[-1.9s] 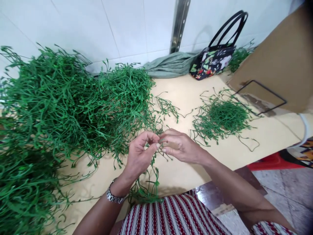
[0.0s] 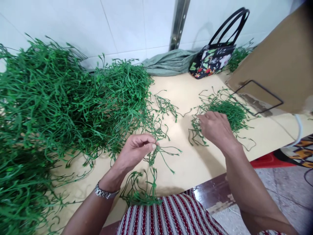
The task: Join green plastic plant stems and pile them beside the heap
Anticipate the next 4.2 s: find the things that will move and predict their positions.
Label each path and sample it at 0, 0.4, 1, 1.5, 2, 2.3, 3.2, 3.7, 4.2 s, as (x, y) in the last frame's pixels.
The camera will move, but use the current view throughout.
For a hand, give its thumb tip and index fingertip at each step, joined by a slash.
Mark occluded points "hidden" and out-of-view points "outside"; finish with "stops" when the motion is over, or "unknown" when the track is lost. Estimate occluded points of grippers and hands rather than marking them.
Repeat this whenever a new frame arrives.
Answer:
green plastic branched plant stem: (151, 171) (152, 172) (152, 181) (155, 184) (147, 171) (150, 171) (134, 170) (146, 170) (154, 172)
left hand: (159, 146)/(159, 146) (161, 144)/(162, 148) (164, 152)/(161, 160) (167, 156)/(164, 162) (161, 144)/(157, 147) (163, 143)/(159, 146) (142, 136)/(138, 136) (159, 140)/(157, 142) (161, 147)/(158, 138)
right hand: (200, 121)/(195, 119) (160, 148)/(161, 147) (164, 157)/(167, 159) (166, 160)/(167, 163) (204, 119)/(199, 115) (192, 126)/(188, 119) (181, 144)/(177, 147) (195, 124)/(194, 119) (165, 149)/(164, 151)

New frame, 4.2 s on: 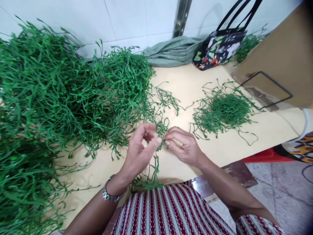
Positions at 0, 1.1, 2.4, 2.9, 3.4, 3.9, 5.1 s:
green plastic branched plant stem: (154, 163) (149, 170) (154, 164) (153, 170) (151, 177) (140, 172) (151, 158)
left hand: (161, 140)/(159, 131) (164, 150)/(154, 156) (162, 141)/(161, 146) (156, 146)/(156, 154) (161, 155)/(156, 162) (157, 152)/(152, 157) (159, 141)/(156, 144)
right hand: (166, 141)/(164, 144) (164, 150)/(162, 153) (161, 146)/(158, 148) (164, 149)/(166, 154) (170, 155)/(175, 164) (181, 146)/(184, 151) (164, 141)/(162, 141)

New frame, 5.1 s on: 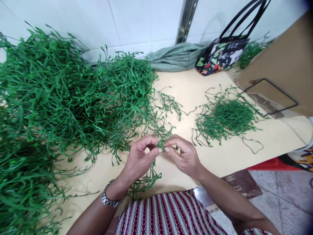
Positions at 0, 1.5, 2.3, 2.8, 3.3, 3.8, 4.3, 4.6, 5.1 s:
green plastic branched plant stem: (153, 166) (146, 184) (148, 181) (155, 165) (151, 170) (145, 175) (145, 169) (149, 170) (147, 174)
left hand: (162, 148)/(158, 151) (158, 162)/(154, 171) (164, 163)/(158, 170) (162, 161)/(159, 163) (155, 162)/(152, 169) (159, 167)/(147, 174) (159, 150)/(154, 155) (160, 146)/(154, 157) (160, 150)/(150, 157)
right hand: (166, 148)/(164, 148) (163, 162)/(170, 168) (164, 166)/(168, 166) (163, 158)/(164, 161) (162, 163)/(172, 165) (173, 171)/(177, 173) (194, 127)/(190, 120) (157, 152)/(157, 151) (159, 152)/(162, 157)

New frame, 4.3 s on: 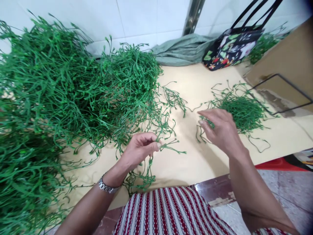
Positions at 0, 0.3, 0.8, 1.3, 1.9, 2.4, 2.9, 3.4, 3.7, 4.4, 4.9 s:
green plastic branched plant stem: (149, 163) (153, 164) (151, 168) (153, 171) (147, 163) (151, 161) (155, 160) (160, 155) (166, 158) (167, 137) (169, 143)
left hand: (164, 145)/(159, 150) (164, 141)/(158, 151) (164, 145)/(154, 151) (167, 152)/(157, 159) (156, 142)/(151, 149) (161, 143)/(160, 144) (161, 138)/(158, 137) (170, 130)/(166, 132) (174, 125)/(169, 129) (170, 122)/(163, 128) (175, 126)/(168, 131)
right hand: (199, 123)/(195, 116) (161, 147)/(161, 146) (163, 147)/(166, 152) (166, 156)/(170, 162) (195, 126)/(189, 125) (189, 130)/(185, 118) (162, 143)/(158, 138) (169, 136)/(166, 134) (172, 136)/(172, 144) (210, 121)/(202, 110) (216, 116)/(210, 109)

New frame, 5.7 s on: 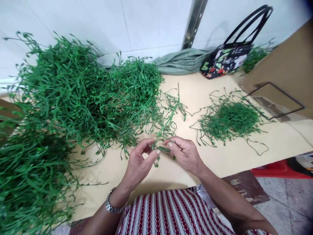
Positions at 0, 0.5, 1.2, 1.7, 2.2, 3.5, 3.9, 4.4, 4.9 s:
green plastic branched plant stem: (164, 137) (160, 155) (164, 155) (166, 150) (166, 158) (166, 153) (164, 151) (164, 154) (165, 156)
left hand: (158, 149)/(156, 141) (147, 151)/(147, 148) (151, 155)/(153, 149) (156, 153)/(157, 153) (162, 158)/(165, 156) (164, 148)/(163, 150) (161, 147)/(158, 148) (162, 152)/(168, 149) (163, 152)/(166, 153)
right hand: (167, 144)/(162, 146) (175, 141)/(170, 139) (165, 145)/(162, 147) (194, 131)/(188, 127) (170, 154)/(164, 151) (173, 160)/(169, 162) (171, 160)/(168, 162) (172, 154)/(168, 152) (163, 156)/(163, 151)

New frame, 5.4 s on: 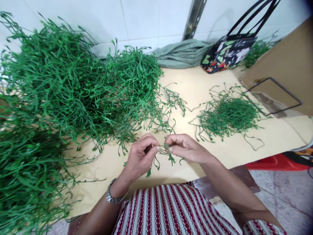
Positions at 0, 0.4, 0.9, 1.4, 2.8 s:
green plastic branched plant stem: (162, 153) (161, 153) (158, 155) (161, 153) (164, 162)
left hand: (159, 146)/(161, 150) (157, 146)/(162, 148) (154, 145)/(155, 145) (158, 143)/(162, 145) (156, 156)/(158, 167)
right hand: (168, 150)/(169, 152) (165, 151)/(167, 152) (166, 148)/(163, 148) (163, 150)/(159, 136) (170, 163)/(178, 168)

